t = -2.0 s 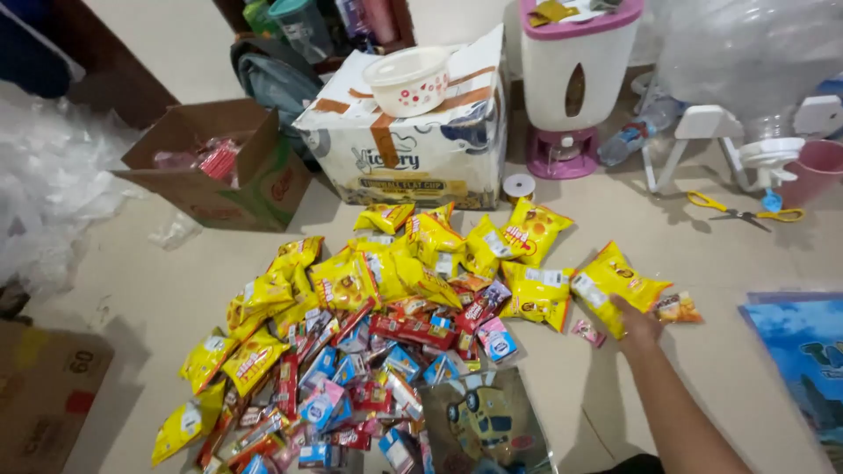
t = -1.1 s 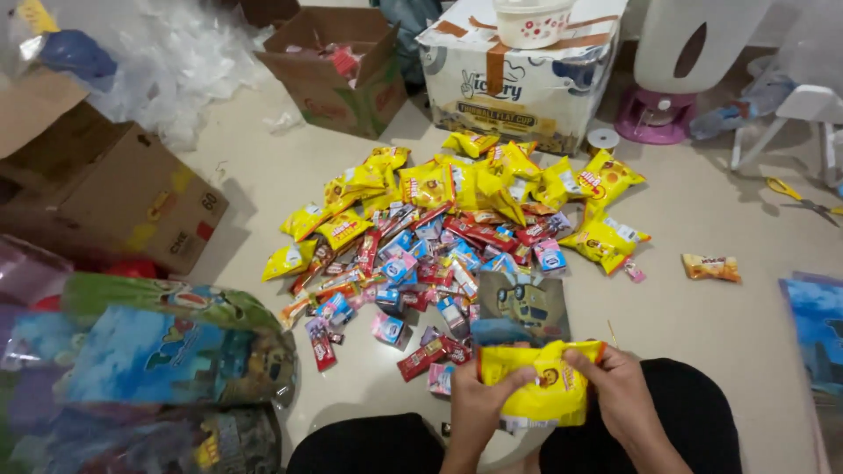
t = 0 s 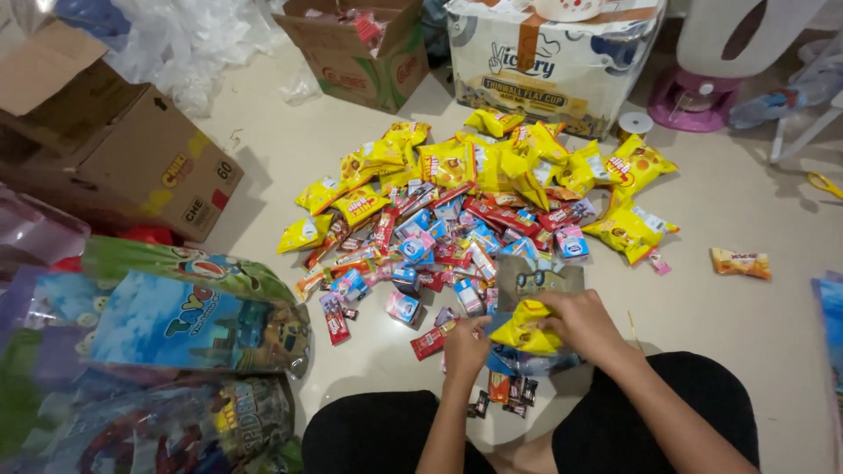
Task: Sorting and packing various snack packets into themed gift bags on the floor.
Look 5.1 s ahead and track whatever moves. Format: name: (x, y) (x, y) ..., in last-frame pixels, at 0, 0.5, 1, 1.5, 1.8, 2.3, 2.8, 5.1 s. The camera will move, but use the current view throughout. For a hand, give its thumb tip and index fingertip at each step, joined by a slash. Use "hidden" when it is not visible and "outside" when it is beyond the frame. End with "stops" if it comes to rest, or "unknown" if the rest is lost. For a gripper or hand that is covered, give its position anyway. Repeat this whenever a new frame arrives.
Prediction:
yellow Chiki Balls packet: (527, 329) (528, 341) (524, 340) (529, 318) (511, 285) hidden hidden hidden
blue Tayo gift bag: (537, 309) (537, 310) (535, 311) (527, 314) (524, 301) (529, 302) (511, 293) (240, 352)
left hand: (484, 334)/(493, 317) (488, 338)/(494, 319) (486, 329)/(490, 316) (464, 312)/(460, 304) (432, 277)/(428, 268) (467, 366)/(418, 255) (436, 346)/(440, 299) (395, 320)/(389, 299)
right hand: (537, 324)/(532, 301) (567, 302)/(577, 272) (566, 334)/(555, 335) (590, 309)/(586, 309) (613, 262)/(609, 259) (612, 239)/(613, 239) (595, 236)/(596, 223) unknown

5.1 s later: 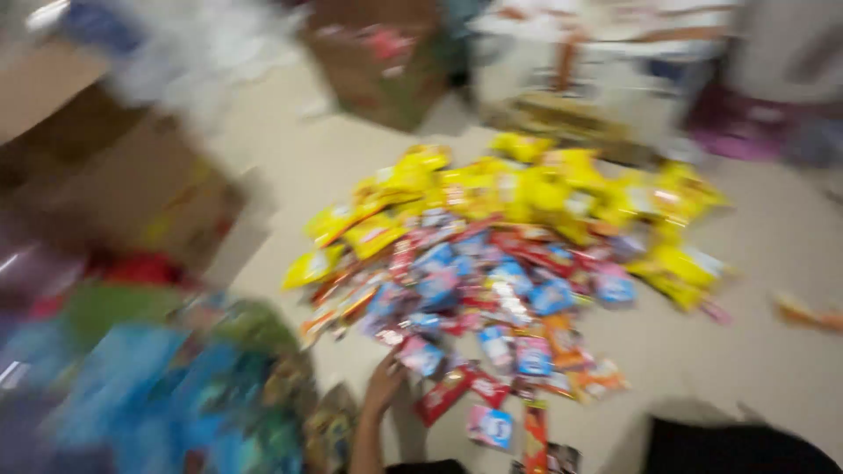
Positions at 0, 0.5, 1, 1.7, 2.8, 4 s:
pile of snack packets: (487, 263) (487, 263) (487, 263) (472, 220) (481, 259) (484, 226)

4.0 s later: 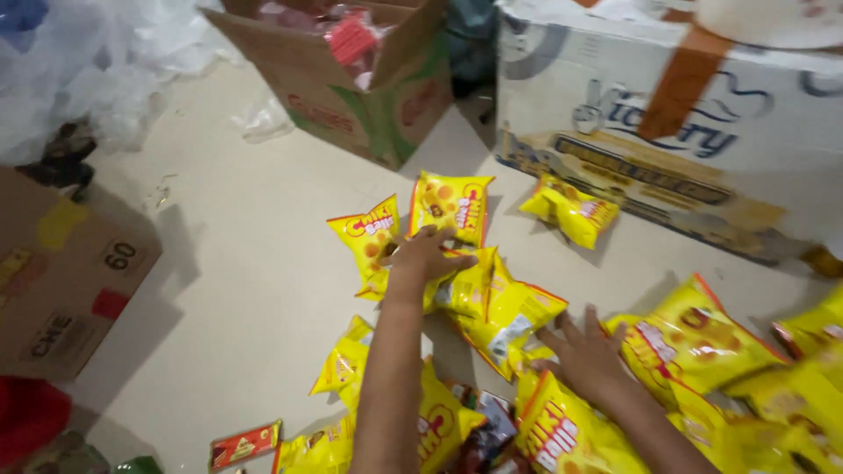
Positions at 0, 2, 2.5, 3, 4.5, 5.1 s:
pile of snack packets: (514, 362) outside stops
right hand: (529, 365)/(535, 335) outside unknown

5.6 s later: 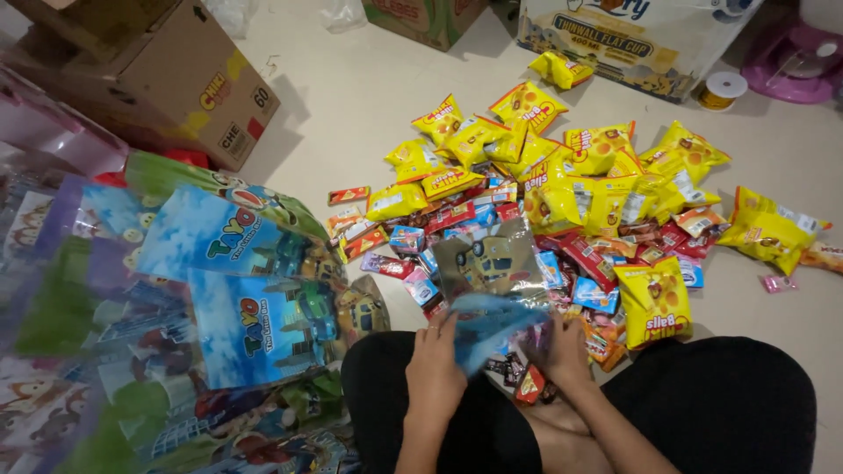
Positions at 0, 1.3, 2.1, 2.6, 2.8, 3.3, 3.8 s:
blue Tayo gift bag: (493, 296) (476, 292) (476, 299) (475, 304) (478, 299) (480, 291) (485, 293)
small blue milk carton: hidden (471, 314) (474, 332) stops
orange wafer packet: hidden hidden (594, 344) (551, 307) (480, 339) (491, 330) (501, 321)
left hand: (447, 365)/(457, 313) (458, 345)/(453, 302) (450, 343)/(458, 301) (452, 339)/(459, 300) (453, 347)/(459, 303) (456, 346)/(464, 302) (460, 342)/(466, 301)
right hand: (521, 344)/(546, 313) (484, 318)/(471, 296) (594, 366)/(601, 326) (557, 323)/(564, 303) (495, 348)/(491, 335) (498, 329)/(501, 334) (545, 354)/(545, 328)

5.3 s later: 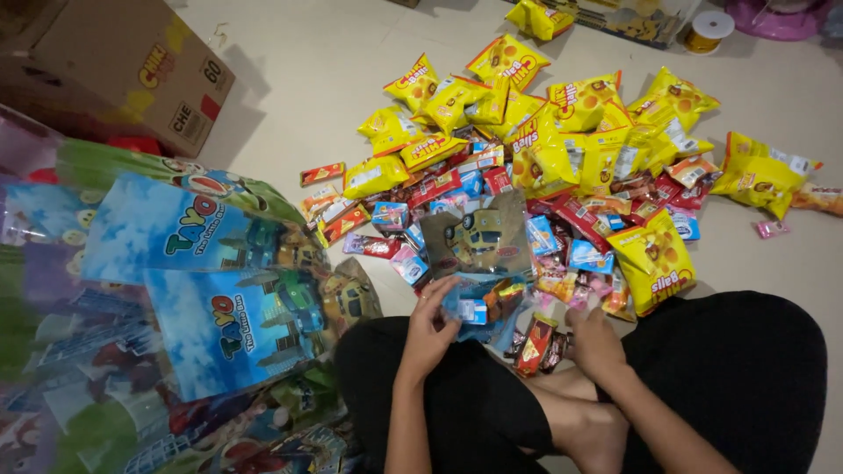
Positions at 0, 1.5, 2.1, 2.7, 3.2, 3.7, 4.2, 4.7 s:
small pink candy packet: hidden hidden (597, 277) (495, 299) hidden hidden hidden hidden
right hand: (566, 353)/(569, 322) (583, 294)/(582, 278) (600, 289)/(596, 282) (513, 293)/(503, 302) (552, 328)/(524, 295) (533, 327)/(511, 304) (617, 295)/(618, 260) (623, 298)/(622, 271)

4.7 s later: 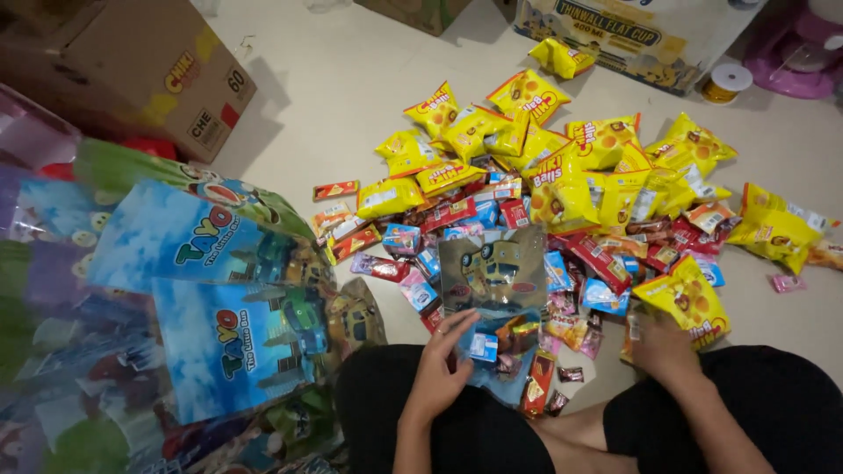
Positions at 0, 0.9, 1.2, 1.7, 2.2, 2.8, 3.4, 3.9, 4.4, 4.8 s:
yellow Chiki Balls packet: (685, 303) (717, 303) stops
thin brown snack stick packet: hidden hidden hidden hidden hidden hidden (672, 253) (663, 236) (489, 315) hidden
right hand: (635, 342)/(635, 313) (605, 346)/(636, 303) (622, 350)/(637, 307) (634, 322)/(643, 315) (625, 289)/(611, 267) (648, 290)/(658, 268) (665, 277)/(679, 250) (674, 246)/(689, 228) (514, 348)/(514, 349) (605, 274)/(609, 249)

